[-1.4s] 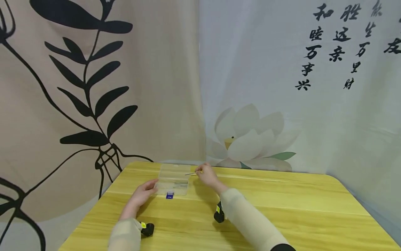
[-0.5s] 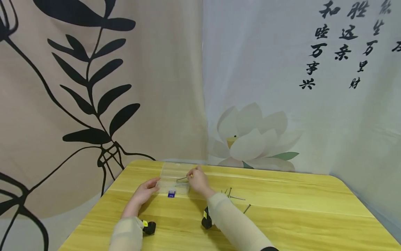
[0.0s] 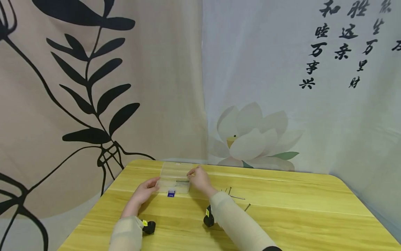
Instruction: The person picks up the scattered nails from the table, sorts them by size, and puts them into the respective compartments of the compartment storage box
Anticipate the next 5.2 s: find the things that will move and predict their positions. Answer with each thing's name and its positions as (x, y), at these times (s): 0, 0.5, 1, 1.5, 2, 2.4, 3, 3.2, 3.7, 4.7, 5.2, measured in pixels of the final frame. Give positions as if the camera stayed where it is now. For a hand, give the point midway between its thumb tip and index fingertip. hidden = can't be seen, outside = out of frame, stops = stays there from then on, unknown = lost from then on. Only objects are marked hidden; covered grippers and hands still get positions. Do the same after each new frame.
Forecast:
long dark nail: (247, 208) (247, 208) (247, 208) (247, 208) (247, 208) (248, 210) (248, 210) (248, 210) (248, 208) (252, 182) (251, 179)
right hand: (184, 176) (204, 177) (237, 187) (247, 198) (247, 202) (247, 205) (247, 205) (248, 205) (249, 204) (255, 182) (254, 180)

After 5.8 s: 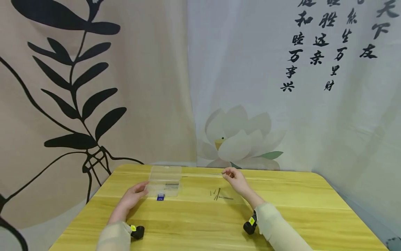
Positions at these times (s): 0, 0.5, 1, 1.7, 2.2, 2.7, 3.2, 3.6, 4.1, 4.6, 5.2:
long dark nail: (216, 174) (191, 170) (174, 178) (171, 184) hidden hidden hidden hidden hidden hidden hidden
right hand: (219, 174) (195, 170) (177, 176) (172, 180) (191, 172) (220, 179) (226, 187) (228, 192) (228, 198) (230, 199) (233, 199)

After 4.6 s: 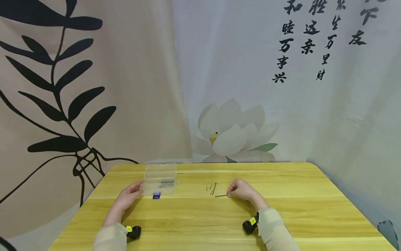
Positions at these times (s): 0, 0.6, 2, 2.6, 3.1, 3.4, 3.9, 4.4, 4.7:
long dark nail: (222, 196) (222, 196) (226, 178) (224, 180) (222, 181) (218, 179) (202, 169) (185, 168) (178, 167)
right hand: (224, 194) (227, 194) (229, 176) (227, 178) (225, 178) (221, 177) (204, 168) (187, 167) (179, 166)

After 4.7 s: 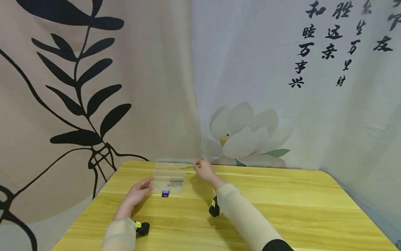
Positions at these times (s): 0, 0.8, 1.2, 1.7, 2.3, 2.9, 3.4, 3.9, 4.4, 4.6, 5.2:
long dark nail: (187, 167) (174, 176) (175, 181) hidden hidden hidden hidden hidden hidden hidden hidden
long dark nail: (223, 191) (223, 191) (223, 191) (223, 191) (223, 191) (223, 191) (223, 194) (219, 191) (220, 191) (223, 184) (222, 169)
right hand: (189, 166) (177, 174) (176, 177) (198, 171) (219, 180) (220, 187) (220, 188) (222, 188) (223, 187) (225, 181) (224, 167)

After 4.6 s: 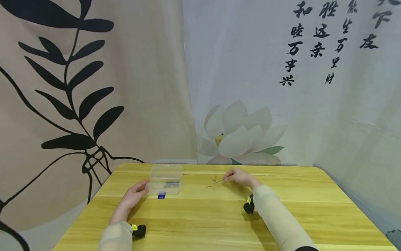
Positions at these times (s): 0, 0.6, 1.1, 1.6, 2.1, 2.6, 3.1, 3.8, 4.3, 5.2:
long dark nail: (219, 182) (218, 168) (213, 166) (199, 170) (182, 173) (171, 179) (170, 180) hidden hidden hidden
right hand: (220, 179) (220, 165) (214, 164) (202, 167) (184, 170) (175, 175) (171, 178) (184, 167) (185, 170) (196, 166)

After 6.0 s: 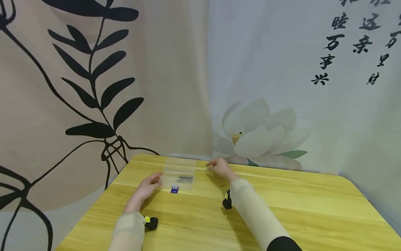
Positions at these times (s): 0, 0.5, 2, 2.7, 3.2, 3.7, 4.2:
short small nail: (199, 170) (199, 170) (199, 173) (208, 163) (211, 170) (211, 172) (208, 170)

